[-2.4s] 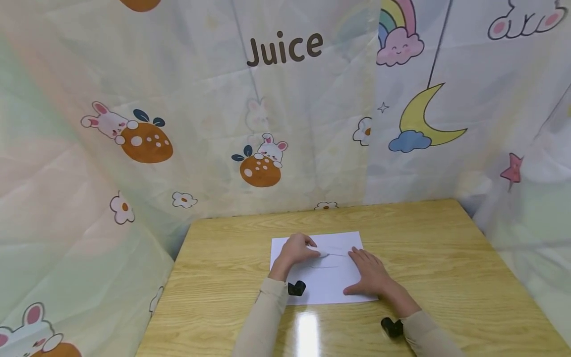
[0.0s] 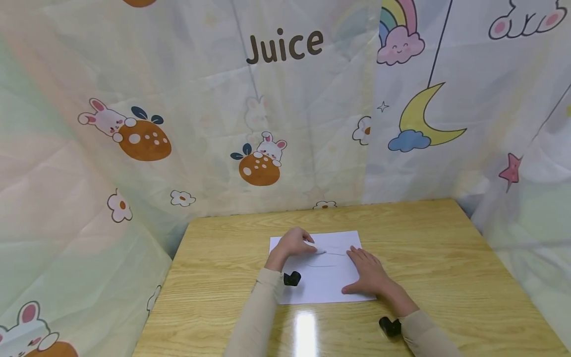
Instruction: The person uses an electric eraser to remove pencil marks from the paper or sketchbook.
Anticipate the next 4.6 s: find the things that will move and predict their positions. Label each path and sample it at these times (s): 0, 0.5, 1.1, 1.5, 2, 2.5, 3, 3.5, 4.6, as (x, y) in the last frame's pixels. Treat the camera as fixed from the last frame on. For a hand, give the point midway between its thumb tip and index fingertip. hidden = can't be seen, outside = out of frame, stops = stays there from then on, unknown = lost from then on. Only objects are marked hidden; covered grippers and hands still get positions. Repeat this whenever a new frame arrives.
white electric eraser: (311, 245) (314, 246) (318, 247) (317, 247) (318, 246) (320, 247) stops
left hand: (318, 250) (321, 250) (324, 251) (323, 251) (324, 251) (326, 250) stops

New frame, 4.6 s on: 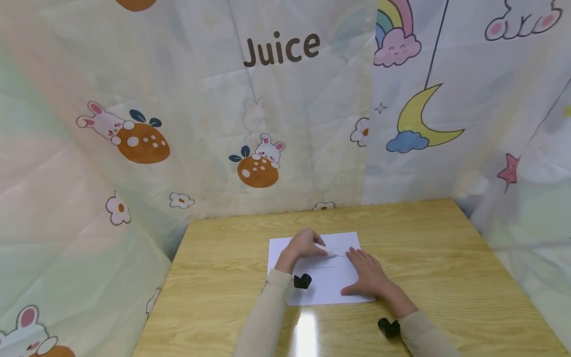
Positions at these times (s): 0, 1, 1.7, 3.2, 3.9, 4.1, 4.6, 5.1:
white electric eraser: (323, 249) (324, 249) (326, 249) (329, 249) (328, 249) (330, 250) (314, 248) (280, 259)
left hand: (329, 252) (331, 253) (332, 254) (335, 254) (333, 254) (336, 253) (321, 252) (288, 263)

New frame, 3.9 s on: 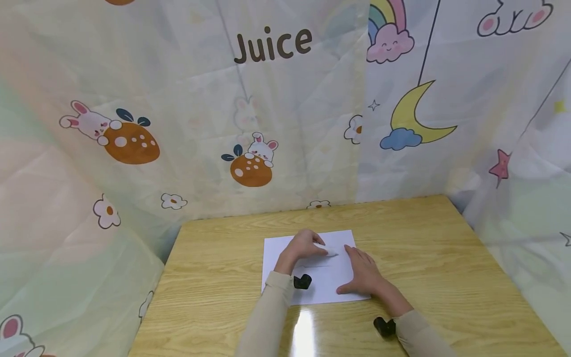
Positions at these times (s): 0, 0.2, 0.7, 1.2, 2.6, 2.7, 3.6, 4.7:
white electric eraser: (323, 248) (325, 248) (309, 247) (275, 259) (273, 267) (275, 267) (277, 264) (280, 264)
left hand: (328, 252) (331, 252) (316, 251) (283, 263) (281, 270) (282, 269) (283, 269) (286, 268)

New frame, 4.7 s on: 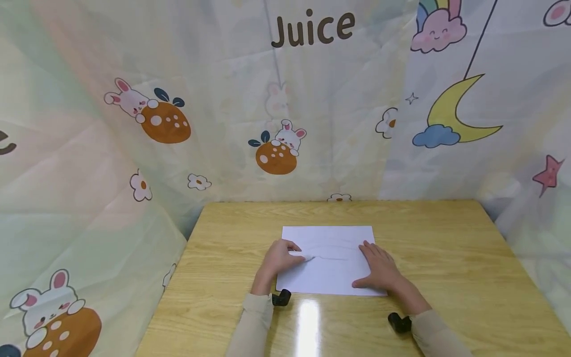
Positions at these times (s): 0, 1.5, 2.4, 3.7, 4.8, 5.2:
white electric eraser: (299, 254) (304, 249) (309, 250) stops
left hand: (305, 258) (310, 254) (314, 254) (313, 256) stops

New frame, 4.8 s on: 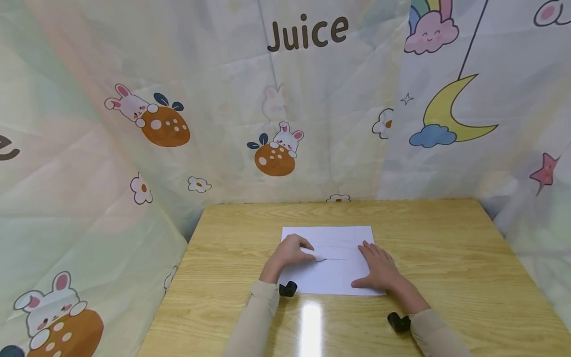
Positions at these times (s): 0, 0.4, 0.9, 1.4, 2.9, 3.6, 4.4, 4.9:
white electric eraser: (310, 253) (309, 253) (310, 255) (310, 253) (314, 252) (316, 253) (316, 253) (322, 253)
left hand: (316, 258) (315, 258) (317, 258) (317, 257) (321, 256) (322, 256) (323, 256) (327, 257)

